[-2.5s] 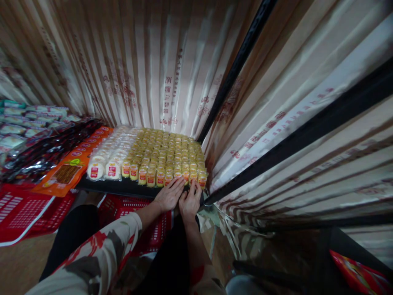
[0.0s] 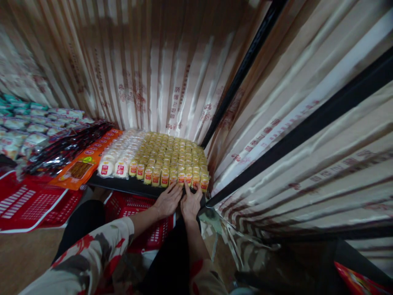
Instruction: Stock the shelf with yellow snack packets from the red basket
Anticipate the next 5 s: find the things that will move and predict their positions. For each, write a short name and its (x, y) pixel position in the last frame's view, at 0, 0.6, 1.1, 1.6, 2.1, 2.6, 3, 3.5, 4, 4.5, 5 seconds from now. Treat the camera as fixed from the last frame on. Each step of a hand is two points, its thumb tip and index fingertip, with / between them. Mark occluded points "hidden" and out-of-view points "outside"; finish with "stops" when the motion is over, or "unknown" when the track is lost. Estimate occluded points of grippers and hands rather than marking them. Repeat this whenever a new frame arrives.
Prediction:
left hand: (178, 201)/(182, 193) (172, 201)/(175, 188) (172, 201)/(175, 189) (165, 201)/(169, 190) (155, 194)/(159, 182) (155, 193)/(159, 182) (147, 194)/(152, 182) (148, 193)/(151, 181) (140, 187)/(144, 175) (138, 183)/(139, 170) (139, 183)/(141, 169)
right hand: (189, 195)/(185, 182) (189, 195)/(187, 182) (191, 194)/(194, 182) (172, 199)/(168, 185) (164, 195)/(162, 179) (163, 194)/(159, 180) (165, 196)/(161, 183) (156, 196)/(153, 180) (150, 193)/(146, 179) (150, 191)/(146, 177) (159, 192)/(156, 179)

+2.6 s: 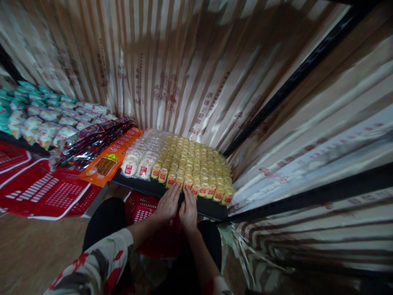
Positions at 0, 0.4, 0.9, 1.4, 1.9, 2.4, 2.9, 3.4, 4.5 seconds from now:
left hand: (177, 200)/(181, 189) (169, 200)/(174, 188) (169, 199)/(172, 187) (163, 192)/(166, 180) (160, 188)/(163, 174) (163, 188)/(166, 175) (158, 187)/(164, 176) (177, 211)/(186, 202) (160, 218)/(169, 209)
right hand: (186, 203)/(183, 188) (188, 205)/(186, 191) (178, 203)/(176, 187) (174, 200)/(170, 185) (173, 198)/(171, 183) (183, 201)/(182, 187) (189, 197)/(192, 185) (221, 202)/(232, 195) (216, 192)/(224, 183)

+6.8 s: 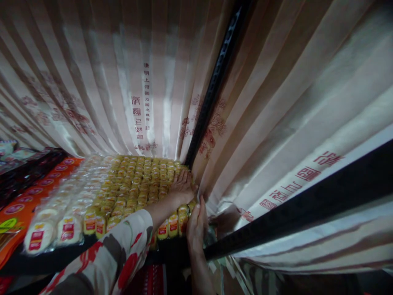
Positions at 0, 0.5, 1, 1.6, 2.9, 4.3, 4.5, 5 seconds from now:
rows of yellow snack packets: (139, 192) (140, 191) (139, 191) (141, 188) (151, 196) stops
left hand: (197, 186)/(190, 175) (196, 183)/(189, 173) (190, 178)/(183, 169) (180, 172)/(176, 164) (150, 174)/(150, 166) (125, 159)/(122, 153) (126, 163)/(124, 157) (122, 172)/(124, 164)
right hand: (199, 207)/(201, 198) (196, 206)/(199, 197) (197, 206)/(199, 197) (198, 206)/(199, 197) (153, 170)/(154, 164) (133, 161)/(137, 155) (132, 163)/(137, 156) (126, 171)/(131, 163)

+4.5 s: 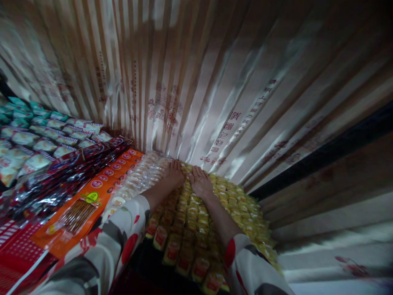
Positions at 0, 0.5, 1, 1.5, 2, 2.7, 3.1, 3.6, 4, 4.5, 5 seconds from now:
rows of yellow snack packets: (206, 223) (208, 223) (205, 221) (207, 223) (207, 228) (207, 227) (207, 226) (205, 225) (204, 228) (207, 231) (210, 232)
left hand: (184, 173)/(180, 165) (183, 184)/(183, 174) (182, 190)/(181, 177) (182, 195)/(179, 180) outside/(201, 283) (173, 259)/(152, 242) (174, 255)/(154, 236) (175, 254)/(152, 235) (171, 261)/(154, 242) outside/(219, 288) outside/(216, 282)
right hand: (191, 175)/(193, 168) (186, 184)/(189, 175) (185, 192)/(188, 181) (191, 196)/(193, 182) outside/(215, 267) (175, 199)/(177, 186) (171, 202)/(174, 187) (163, 206)/(164, 192) (214, 256)/(211, 230) outside outside

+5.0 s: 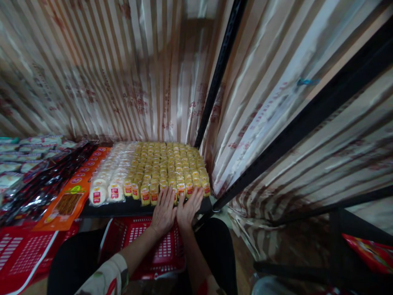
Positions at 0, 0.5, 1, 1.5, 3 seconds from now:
rows of yellow snack packets: (166, 170) (165, 170) (164, 172) (169, 170) (177, 168)
left hand: (174, 207)/(175, 192) (177, 193)/(183, 181) (192, 177)/(190, 168) (174, 173)/(173, 162) (84, 165)/(96, 162)
right hand: (183, 194)/(197, 187) (187, 189)/(202, 184) (192, 188)/(206, 185) (189, 186)/(205, 182) (146, 179)/(149, 167)

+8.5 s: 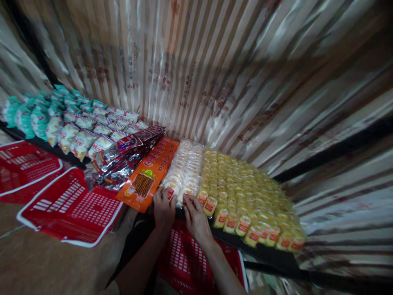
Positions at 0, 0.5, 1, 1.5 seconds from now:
left hand: (173, 196)/(170, 189) (170, 196)/(170, 189) (155, 197)/(163, 191) (155, 177)/(157, 167)
right hand: (186, 208)/(182, 195) (182, 211)/(180, 199) (173, 219)/(169, 204) (152, 212)/(150, 200)

